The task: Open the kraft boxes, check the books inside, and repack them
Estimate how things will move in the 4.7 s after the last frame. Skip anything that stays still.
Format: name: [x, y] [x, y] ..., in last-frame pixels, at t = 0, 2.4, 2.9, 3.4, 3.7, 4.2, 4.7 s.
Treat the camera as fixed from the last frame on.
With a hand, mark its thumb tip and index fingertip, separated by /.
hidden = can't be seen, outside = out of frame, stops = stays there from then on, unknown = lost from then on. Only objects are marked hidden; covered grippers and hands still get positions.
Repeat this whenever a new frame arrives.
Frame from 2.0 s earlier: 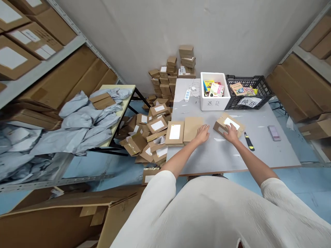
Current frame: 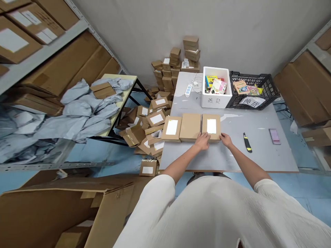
taped kraft box with white label: [211, 127] [234, 132] [234, 131] [234, 132] [236, 134] [233, 134] [232, 136]
left hand: [208, 144]/[211, 137] [226, 129]/[219, 120] [222, 130]/[216, 124] unknown
right hand: [220, 135]/[218, 134] [241, 128]/[244, 122] [244, 130]/[244, 128] [243, 133]/[244, 123] [245, 135]/[245, 125] [243, 139]/[244, 138] [241, 135]/[242, 129]

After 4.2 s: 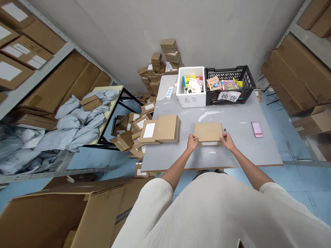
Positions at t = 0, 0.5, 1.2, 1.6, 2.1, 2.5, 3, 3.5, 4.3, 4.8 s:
taped kraft box with white label: [208, 133] [209, 135] [211, 129] [212, 131] [213, 130] [206, 129] [200, 127] [216, 127] [203, 126] [206, 128]
left hand: [196, 138]/[195, 136] [198, 133]/[195, 128] [202, 127]/[197, 120] [200, 134]/[198, 129] [210, 135]/[213, 129] [211, 129]/[207, 124] [195, 126]/[193, 119] [208, 128]/[209, 121] [205, 125]/[200, 121] [194, 130]/[194, 126]
right hand: [220, 137]/[223, 135] [220, 133]/[222, 127] [220, 126]/[226, 120] [223, 133]/[225, 130] [223, 134]/[224, 131] [218, 129]/[216, 126] [204, 130]/[211, 122] [221, 128]/[227, 120] [214, 129]/[216, 126] [218, 133]/[219, 129]

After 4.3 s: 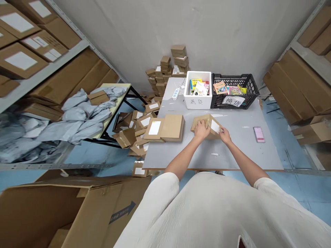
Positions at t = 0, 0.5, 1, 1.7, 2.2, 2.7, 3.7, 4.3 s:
taped kraft box with white label: [208, 127] [210, 129] [214, 133] [214, 132] [221, 132] stops
black and yellow utility knife: [230, 143] [230, 143] [230, 143] [231, 139] [238, 138] [234, 134] [223, 125] [221, 127]
left hand: [210, 126]/[205, 122] [199, 130]/[199, 127] [202, 136]/[201, 131] [203, 135]/[204, 130] [209, 135]/[210, 130] [210, 136]/[211, 130] [214, 138]/[218, 136] [215, 138]/[218, 137]
right hand: [218, 131]/[219, 128] [221, 134]/[222, 131] [231, 139]/[231, 136] [229, 146]/[232, 144] [234, 145]/[235, 141] unknown

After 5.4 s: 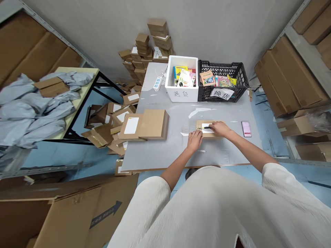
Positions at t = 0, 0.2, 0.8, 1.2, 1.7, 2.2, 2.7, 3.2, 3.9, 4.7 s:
black and yellow utility knife: [208, 127] [209, 127] [232, 127] [239, 130] [234, 130] [227, 128] [225, 129] [230, 131] [228, 133] [227, 131]
left hand: [201, 137]/[204, 133] [202, 136]/[204, 133] [201, 136]/[203, 132] [212, 136]/[213, 129] [215, 136]/[217, 129] [211, 138]/[213, 130] [211, 138]/[213, 130] [212, 137]/[214, 128] [210, 128]/[213, 124] [209, 129]/[212, 123]
right hand: [212, 128]/[210, 128] [215, 127]/[213, 128] [237, 127]/[235, 127] [243, 132]/[240, 132] [239, 132]/[236, 131] [233, 130]/[229, 129] [229, 130]/[227, 131] [231, 134]/[231, 135] [230, 135]/[226, 132] [229, 134]/[226, 129]

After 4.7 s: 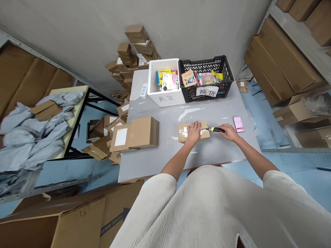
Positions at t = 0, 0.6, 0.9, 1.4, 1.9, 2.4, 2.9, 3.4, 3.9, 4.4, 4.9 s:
black and yellow utility knife: [216, 130] [216, 123] [202, 120] [205, 122] [209, 122] [211, 123] [214, 127] [212, 130] [219, 133] [214, 133] [213, 133]
left hand: [198, 130]/[201, 123] [200, 131]/[201, 123] [198, 139]/[197, 130] [190, 134]/[192, 130] [205, 132]/[196, 123] [194, 139]/[199, 126] [195, 138]/[199, 130] [194, 139]/[199, 131] [197, 136]/[199, 127] [197, 131]/[199, 125] [198, 129]/[199, 123]
right hand: [219, 132]/[216, 128] [218, 127]/[216, 122] [205, 124]/[202, 121] [206, 126]/[206, 124] [209, 126]/[210, 125] [213, 126]/[212, 126] [216, 129]/[216, 129] [213, 133]/[217, 134] [217, 135]/[219, 136] [215, 135]/[212, 132] [215, 136]/[212, 131]

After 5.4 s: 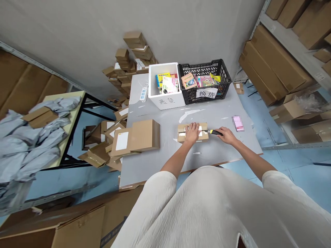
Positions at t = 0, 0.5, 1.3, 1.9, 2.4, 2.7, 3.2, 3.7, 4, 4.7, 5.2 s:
taped kraft box with white label: [193, 132] [193, 133] [193, 133] [196, 133] [196, 129] [199, 133] stops
black and yellow utility knife: [215, 132] [214, 131] [207, 131] [212, 126] [213, 124] [214, 123] [215, 121] [199, 131] [195, 131] stops
left hand: [199, 130]/[200, 123] [199, 131]/[200, 123] [190, 141]/[183, 131] [188, 133]/[181, 125] [193, 141]/[183, 128] [191, 136]/[184, 128] [188, 133]/[184, 127] [190, 135]/[187, 127] [191, 135]/[187, 127] [191, 135]/[188, 127] [191, 136]/[191, 126]
right hand: [217, 135]/[214, 131] [217, 134]/[214, 129] [208, 135]/[207, 131] [211, 129]/[213, 127] unknown

